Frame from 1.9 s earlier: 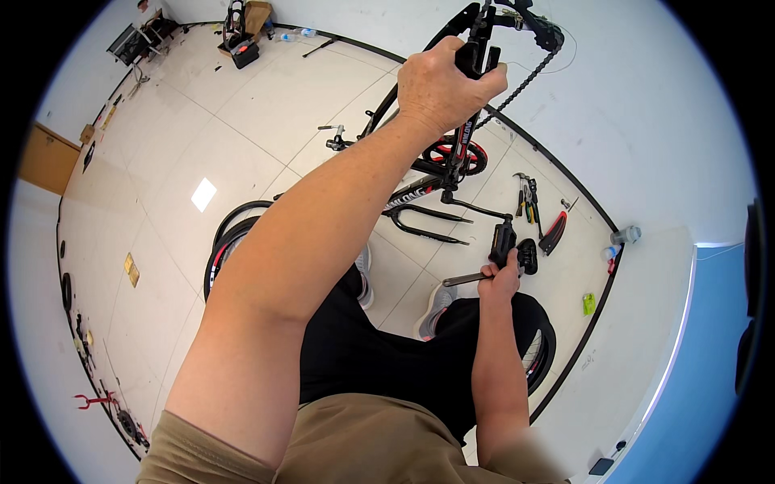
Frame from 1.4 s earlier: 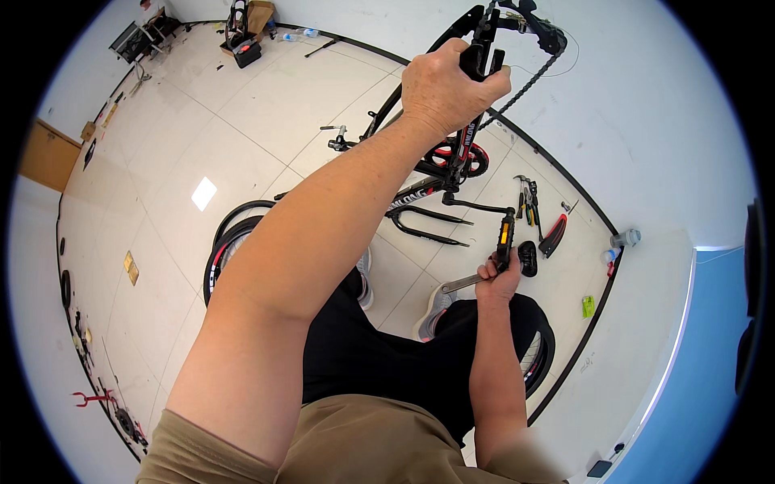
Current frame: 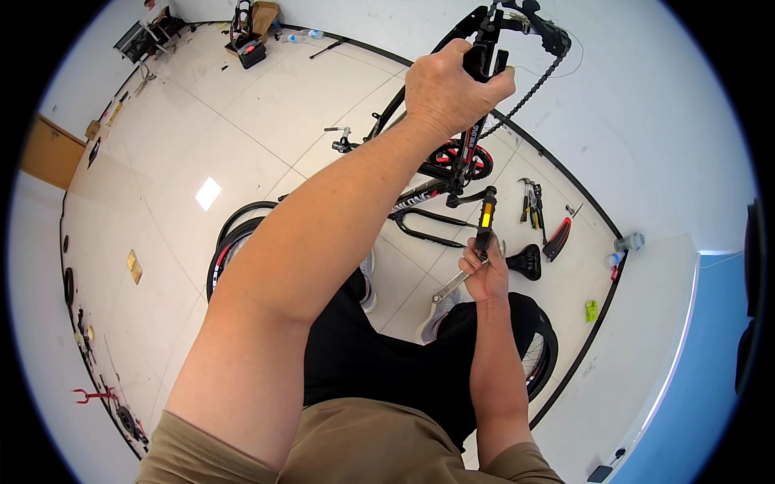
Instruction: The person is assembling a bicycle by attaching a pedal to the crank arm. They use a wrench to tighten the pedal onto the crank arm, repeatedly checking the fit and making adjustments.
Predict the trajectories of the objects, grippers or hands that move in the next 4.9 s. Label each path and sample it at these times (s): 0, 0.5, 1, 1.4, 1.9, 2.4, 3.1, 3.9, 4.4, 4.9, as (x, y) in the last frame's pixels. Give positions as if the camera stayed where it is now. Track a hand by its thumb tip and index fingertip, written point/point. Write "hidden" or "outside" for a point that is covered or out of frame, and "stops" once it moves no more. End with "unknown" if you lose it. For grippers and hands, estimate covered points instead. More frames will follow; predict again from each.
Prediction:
silver adjustable wrench: (460, 280) (456, 276) (444, 272) (433, 269) (425, 262) (423, 265) (418, 264) (411, 266) (406, 266) (401, 266)
black pedal with amber reflectors: (486, 221) (480, 219) (463, 211) (444, 208) (421, 206) (423, 207) (413, 206) (402, 209) (392, 212) (380, 213)
right hand: (495, 239)/(486, 229) (486, 235)/(480, 226) (471, 229)/(464, 219) (454, 225)/(449, 218) (429, 223)/(431, 221) (436, 219)/(435, 219) (424, 220)/(426, 220) (413, 222)/(411, 225) (401, 222)/(401, 226) (388, 228)/(391, 230)

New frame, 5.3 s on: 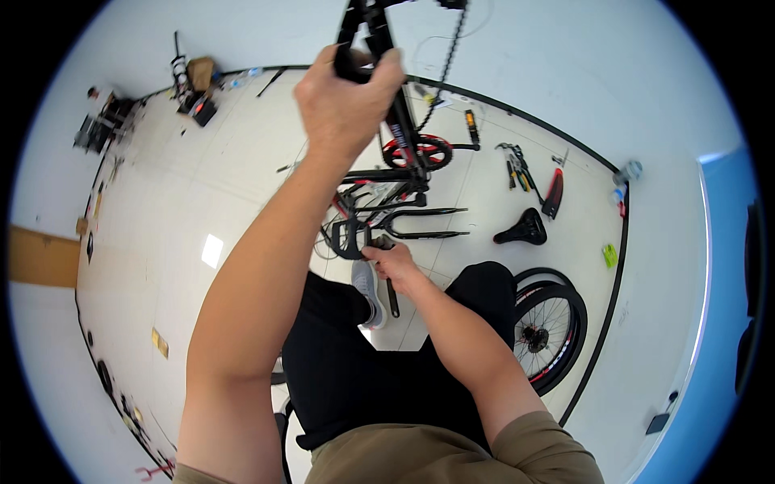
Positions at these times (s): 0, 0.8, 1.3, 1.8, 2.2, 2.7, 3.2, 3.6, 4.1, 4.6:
silver adjustable wrench: (389, 283) (386, 290) (395, 292) (415, 292) (424, 290) (434, 287) (437, 282) (450, 278) (461, 275) (463, 270)
black pedal with amber reflectors: (349, 238) (356, 244) (372, 246) (400, 248) (419, 247) (441, 245) (454, 242) (469, 240) (484, 238) (490, 235)
left hand: (399, 59)/(368, 72) (372, 57)/(348, 79) (378, 52)/(355, 73) (373, 51)/(350, 72) (373, 54)/(350, 73) (370, 56)/(348, 75) (376, 55)/(357, 73) (398, 58)/(368, 69) (405, 64)/(378, 74) (406, 64)/(375, 77)
right hand: (364, 251)/(366, 255) (366, 252)/(374, 255) (382, 255)/(388, 254) (409, 255)/(413, 258) (433, 257)/(431, 254) (453, 252)/(452, 255) (467, 247)/(464, 254) (481, 245)/(477, 253) (495, 239)/(487, 251) (506, 239)/(493, 242)

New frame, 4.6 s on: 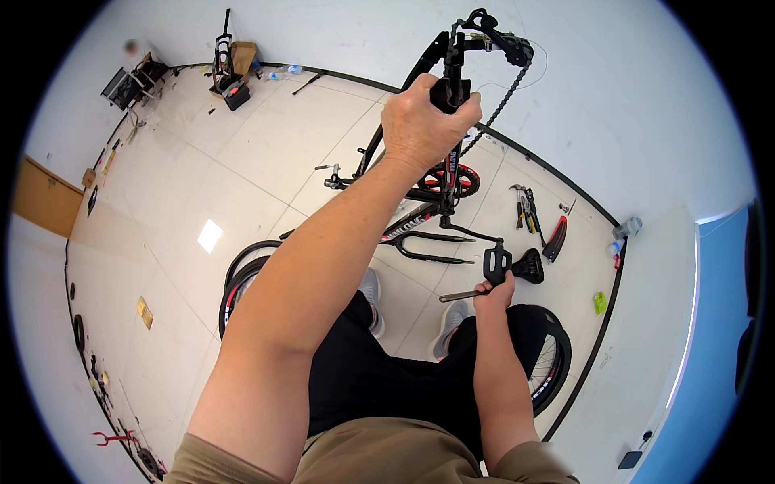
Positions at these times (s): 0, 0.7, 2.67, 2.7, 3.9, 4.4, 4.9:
silver adjustable wrench: (467, 294) (473, 295) (459, 299) (459, 299) (452, 298) (467, 287) (449, 267)
black pedal with amber reflectors: (498, 265) (505, 259) (479, 240) (479, 240) (460, 234) (440, 237) (413, 241)
left hand: (473, 102)/(443, 105) (475, 103)/(447, 102) (472, 100)/(445, 103) (472, 100)/(445, 103) (472, 98)/(445, 102) (457, 93)/(429, 98) (422, 86)/(406, 91)
right hand: (511, 271)/(499, 272) (521, 266)/(505, 267) (502, 259)/(476, 252) (501, 259)/(474, 252) (479, 254)/(454, 257) (491, 240)/(477, 243) (457, 219)/(449, 228)

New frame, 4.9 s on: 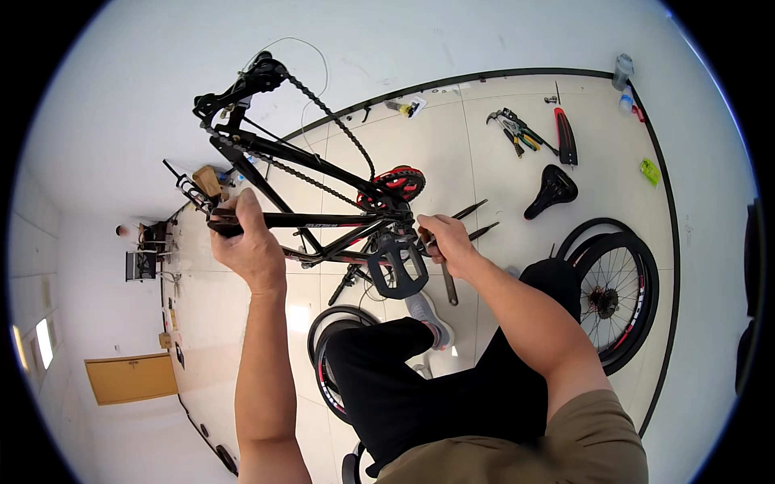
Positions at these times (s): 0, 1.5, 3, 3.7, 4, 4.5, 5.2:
silver adjustable wrench: (444, 271) (418, 294) (413, 302) (414, 303) (423, 311) (432, 319) (423, 320)
black pedal with amber reflectors: (397, 269) (372, 284) (362, 294) (363, 296) (361, 298) (365, 299) (375, 299)
right hand: (422, 221)/(422, 234) (371, 267)/(369, 269) (357, 287)/(362, 279) (361, 292)/(370, 286) (366, 303)/(377, 291) (375, 308)/(386, 305) (382, 308)/(396, 301)

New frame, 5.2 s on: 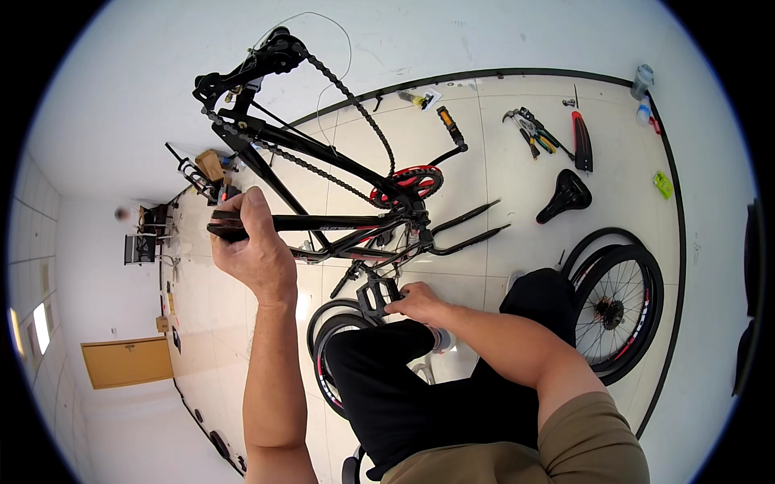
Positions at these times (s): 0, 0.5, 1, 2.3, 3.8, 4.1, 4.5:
silver adjustable wrench: (429, 323) (430, 324) (438, 323) (467, 321) (479, 302) (487, 297) (497, 288)
black pedal with amber reflectors: (379, 299) (383, 295) (394, 292) (428, 282) (473, 260) (485, 252) (494, 248)
left hand: (251, 190)/(254, 199) (248, 190)/(250, 197) (250, 190)/(254, 200) (255, 187)/(257, 198) (276, 171)/(269, 193) (278, 170)/(269, 193) (291, 157)/(280, 173)
right hand: (387, 310)/(401, 303) (392, 308)/(404, 303) (403, 305)/(412, 301) (435, 290)/(444, 287) (481, 265)/(484, 266) (495, 255)/(498, 258) (505, 248)/(507, 256)

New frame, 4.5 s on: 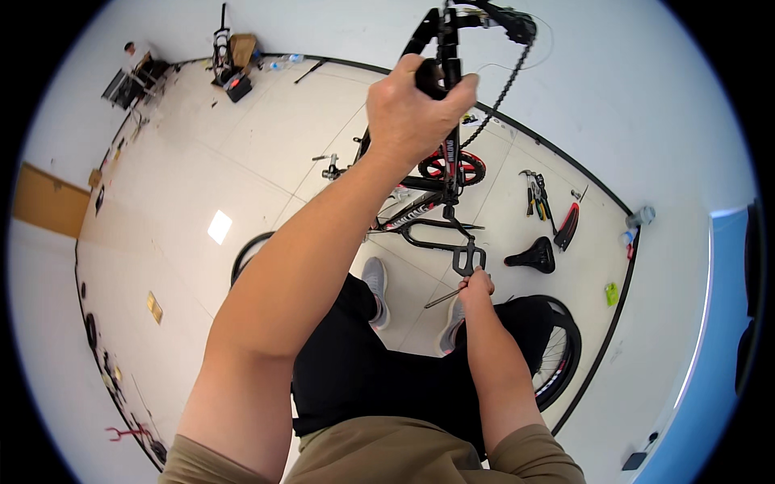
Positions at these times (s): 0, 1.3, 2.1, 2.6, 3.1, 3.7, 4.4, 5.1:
black and red bicycle frame: (451, 157) (446, 162) (446, 161) (445, 162) (447, 161) (451, 158) (439, 147) (432, 152)
silver adjustable wrench: (454, 294) (475, 294) (477, 287) (474, 287) (469, 287) (463, 288) (442, 275) (431, 273)
black pedal with amber reflectors: (469, 260) (501, 257) (511, 253) (515, 250) (503, 239) (482, 232) (424, 232) (396, 233)
left hand: (472, 83)/(438, 83) (475, 87)/(441, 87) (475, 88)/(439, 86) (473, 88)/(437, 81) (471, 85)/(436, 92) (472, 86)/(437, 89) (435, 84)/(409, 92) (410, 79)/(392, 89)
right hand: (478, 265)/(476, 272) (512, 260)/(505, 270) (523, 261)/(514, 261) (522, 257)/(510, 262) (516, 247)/(502, 246) (493, 238)/(482, 240) (435, 233)/(429, 236) (408, 237)/(401, 234)

